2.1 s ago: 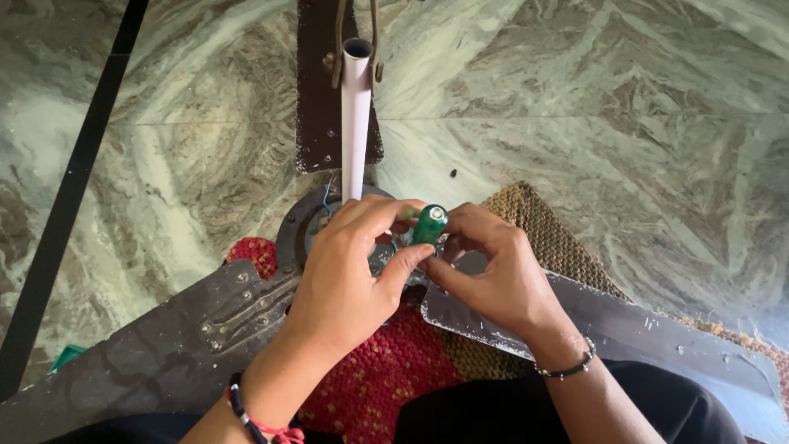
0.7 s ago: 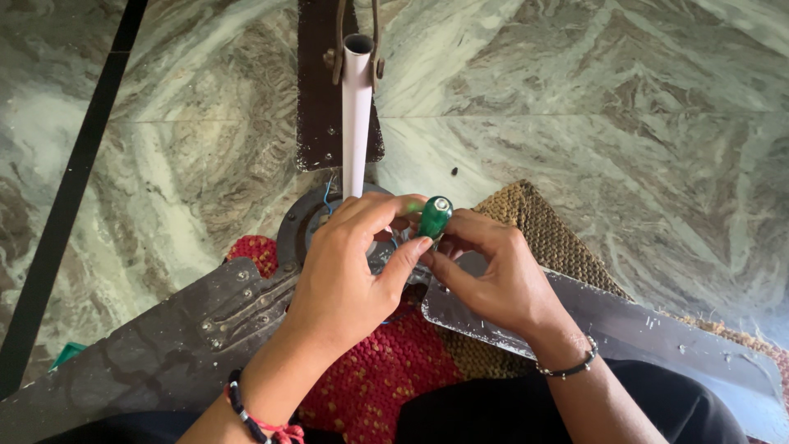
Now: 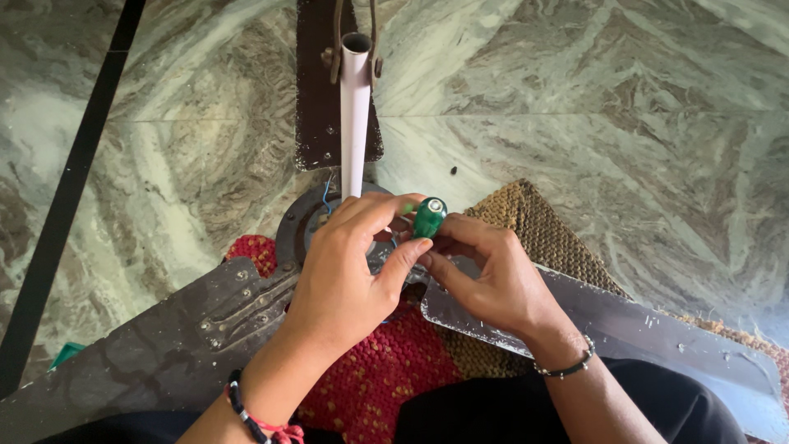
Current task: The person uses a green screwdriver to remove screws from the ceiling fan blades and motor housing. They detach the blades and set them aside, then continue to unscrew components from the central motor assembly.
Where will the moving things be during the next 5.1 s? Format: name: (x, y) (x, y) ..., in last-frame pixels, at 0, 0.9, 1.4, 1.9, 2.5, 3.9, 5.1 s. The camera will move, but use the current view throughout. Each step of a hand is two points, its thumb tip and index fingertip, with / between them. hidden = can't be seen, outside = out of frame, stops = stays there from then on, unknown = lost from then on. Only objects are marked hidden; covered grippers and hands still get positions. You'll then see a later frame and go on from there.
left hand: (425, 242)/(420, 203) (428, 247)/(431, 205) (434, 253)/(422, 204) (431, 251)/(414, 212) (426, 249)/(423, 213) (431, 252)/(426, 210) (434, 257)/(426, 209)

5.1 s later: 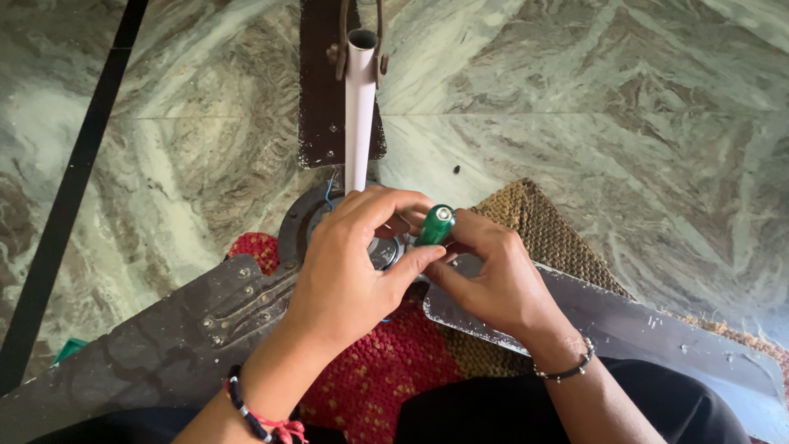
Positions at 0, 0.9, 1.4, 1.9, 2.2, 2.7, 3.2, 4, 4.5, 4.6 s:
left hand: (437, 253)/(429, 206) (430, 243)/(438, 192) (448, 251)/(423, 212) (431, 243)/(428, 202) (432, 244)/(424, 202) (435, 245)/(426, 204) (438, 252)/(433, 195) (436, 252)/(434, 198) (438, 247)/(418, 203) (440, 246)/(420, 202)

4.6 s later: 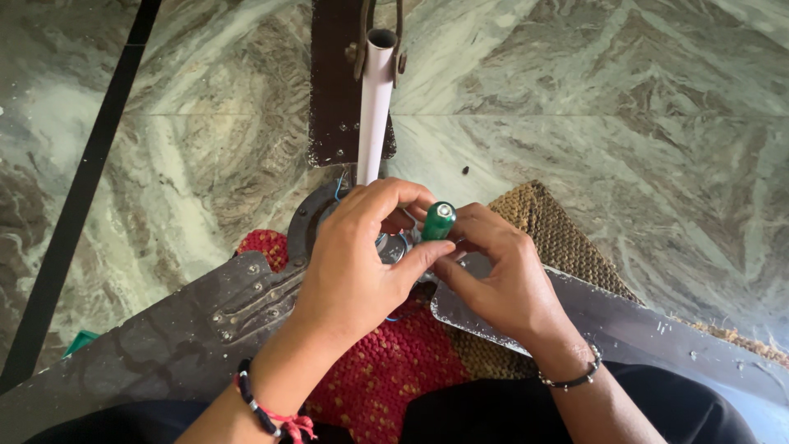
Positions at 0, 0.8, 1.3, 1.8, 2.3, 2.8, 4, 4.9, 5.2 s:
left hand: (450, 245)/(431, 200) (446, 242)/(428, 196) (440, 240)/(437, 197) (446, 252)/(442, 196) (439, 244)/(424, 206) (435, 241)/(429, 196) stops

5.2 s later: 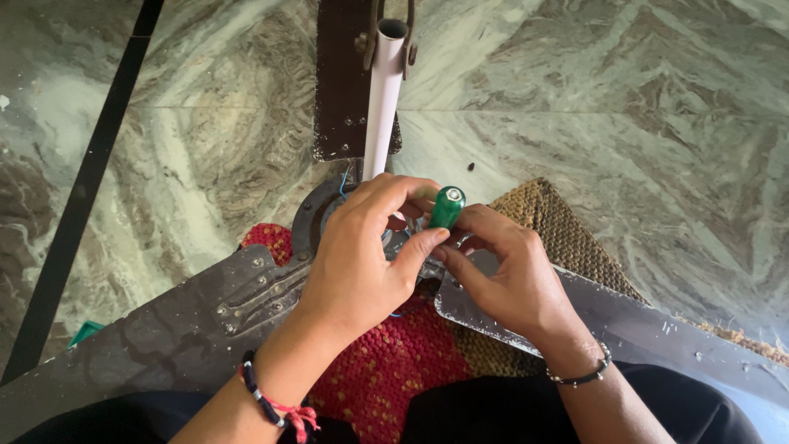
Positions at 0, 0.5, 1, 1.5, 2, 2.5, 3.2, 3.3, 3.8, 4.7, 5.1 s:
green screwdriver: (445, 211) (445, 213) (444, 210) (443, 217) (443, 209) (445, 220) (447, 216) (444, 216) (440, 217) (430, 246) (418, 260)
left hand: (445, 232)/(437, 191) (443, 232)/(436, 193) (438, 230)/(437, 189) (456, 237)/(442, 192) (440, 232)/(448, 176) (449, 241)/(456, 186) (433, 233)/(461, 175) (429, 235)/(459, 175) (430, 245)/(457, 176) (435, 267)/(455, 208) (460, 243)/(457, 234)
right hand: (439, 256)/(441, 225) (439, 254)/(443, 227) (439, 253)/(443, 226) (442, 253)/(449, 225) (441, 252)/(446, 221) (437, 254)/(450, 226) (435, 254)/(443, 225) (434, 254)/(439, 224) (430, 254)/(433, 221) (427, 268)/(432, 205) (416, 260)/(422, 218)

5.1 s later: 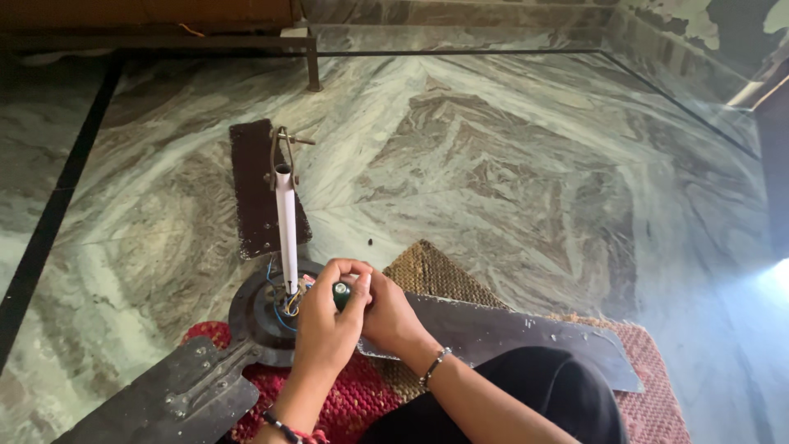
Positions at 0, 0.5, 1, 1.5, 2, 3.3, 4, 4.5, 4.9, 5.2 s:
green screwdriver: (341, 296) (330, 287) (347, 274) (347, 271) (334, 268) (340, 266) (342, 263) stops
left hand: (367, 279)/(365, 273) (365, 264)/(365, 261) (369, 272)/(366, 261) (363, 279)/(358, 247) (353, 273)/(339, 253) (355, 271)/(351, 250) (350, 269)/(347, 243) (345, 270)/(351, 235) (349, 269)/(337, 243) (348, 271)/(340, 233)
right hand: (343, 300)/(344, 270) (344, 310)/(340, 294) (338, 304)/(342, 272) (346, 297)/(346, 275) (344, 301)/(343, 275) (347, 298)/(346, 277) (348, 297)/(343, 275) (351, 293)/(345, 272) (349, 296)/(350, 279) (351, 294)/(351, 283)

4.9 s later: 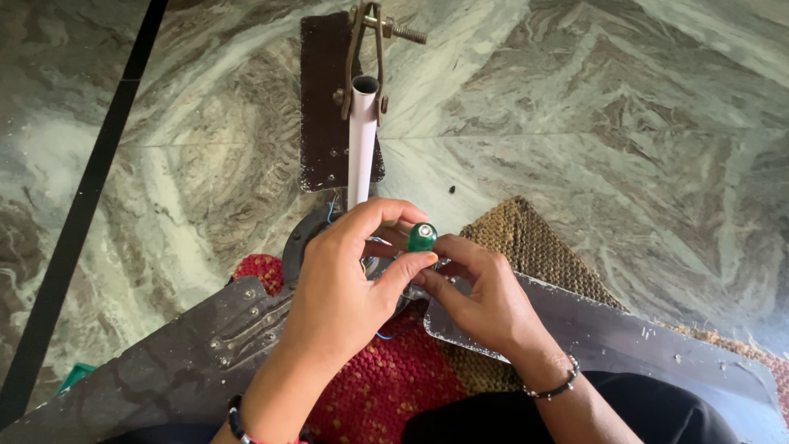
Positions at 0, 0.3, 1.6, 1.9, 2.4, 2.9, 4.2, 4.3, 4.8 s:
green screwdriver: (420, 242) (423, 241) (421, 240) (425, 238) (425, 253) (427, 272) (418, 239) (418, 239) (427, 240)
left hand: (432, 255)/(420, 218) (432, 259)/(427, 205) (433, 253)/(414, 215) (431, 255)/(425, 209) (441, 268)/(435, 226) (459, 280)/(453, 253) (425, 256)/(443, 199) (421, 257)/(441, 198) (428, 259)/(447, 210)
right hand: (421, 277)/(422, 255) (423, 276)/(423, 259) (429, 288)/(421, 257) (425, 281)/(422, 250) (422, 277)/(433, 253) (411, 283)/(423, 253) (415, 280)/(411, 241) (416, 279)/(411, 240) (412, 274)/(418, 245)

